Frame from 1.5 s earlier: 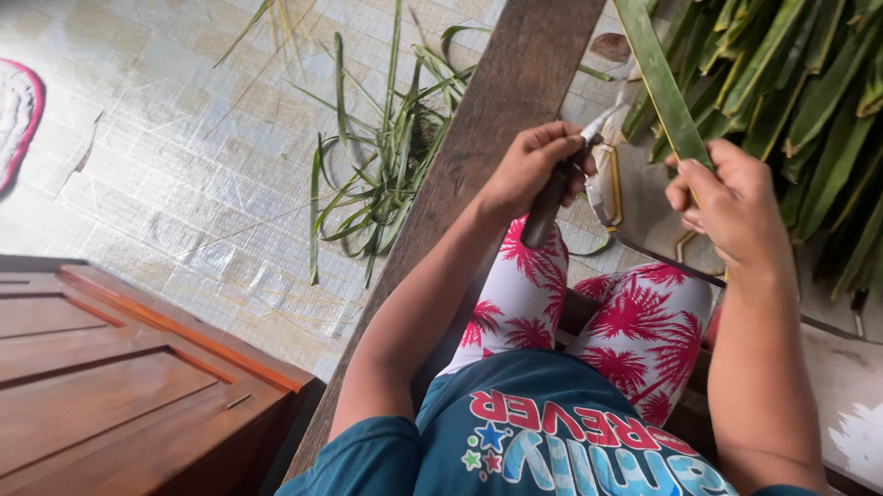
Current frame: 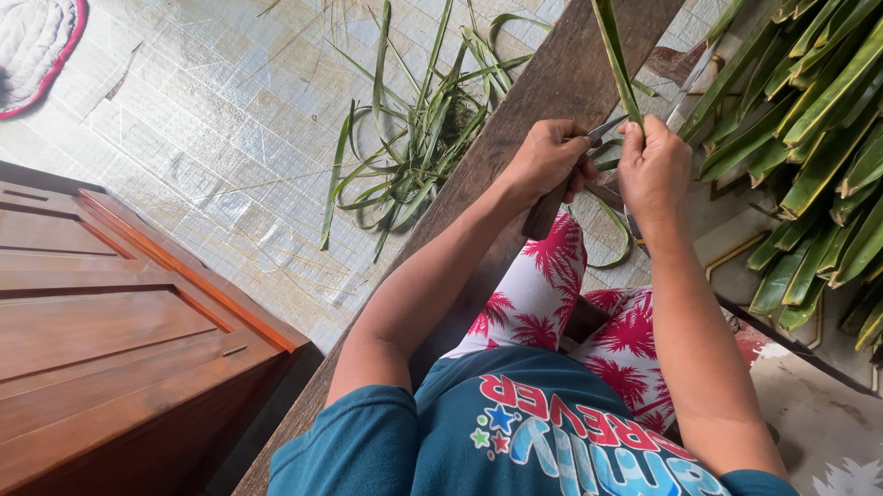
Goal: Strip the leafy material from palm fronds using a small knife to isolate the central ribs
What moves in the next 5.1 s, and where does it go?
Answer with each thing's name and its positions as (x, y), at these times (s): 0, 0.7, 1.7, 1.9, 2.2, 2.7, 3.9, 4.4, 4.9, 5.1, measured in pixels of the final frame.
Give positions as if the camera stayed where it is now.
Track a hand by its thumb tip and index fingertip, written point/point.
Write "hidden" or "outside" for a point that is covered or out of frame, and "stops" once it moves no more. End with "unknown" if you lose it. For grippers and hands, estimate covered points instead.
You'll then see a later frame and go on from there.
small knife with dark wooden handle: (559, 186) (544, 165) (503, 137) (495, 135) (490, 132) (472, 121) (445, 79) (418, 65) (428, 68) (455, 79)
long green palm leaf: (617, 62) (563, 73) (561, 108) (567, 113) (585, 128) (605, 140) hidden hidden (704, 103) (651, 67)
left hand: (584, 142)/(594, 144) (570, 123)/(578, 127) (535, 95)/(542, 103) (529, 92)/(534, 99) (522, 86)/(528, 93) (501, 73)/(510, 79) (473, 30)/(477, 38) (466, 15)/(476, 28) (428, 13)/(439, 24) (439, 42)/(452, 45)
right hand: (635, 127)/(622, 136) (615, 159)/(618, 169) (665, 236)/(654, 234) (687, 253)/(674, 254) (721, 280)/(706, 280) (770, 311)/(748, 312) unknown

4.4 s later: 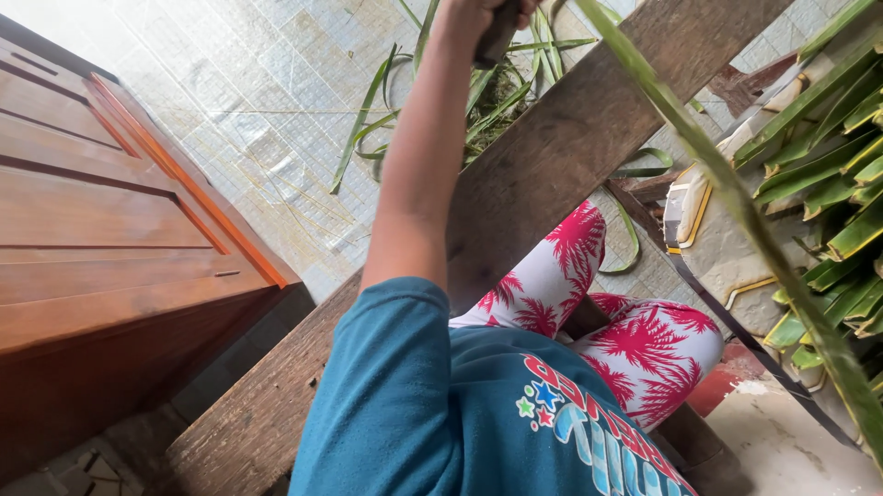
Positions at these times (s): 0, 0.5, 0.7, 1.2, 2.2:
small knife with dark wooden handle: (498, 28) (506, 34) (527, 54) (593, 101) (579, 98)
long green palm leaf: hidden (756, 145) (742, 89) (643, 41) (767, 72)
left hand: outside/(569, 5) outside (524, 10)/(534, 18) (633, 14)/(625, 45) (602, 32)/(601, 44)

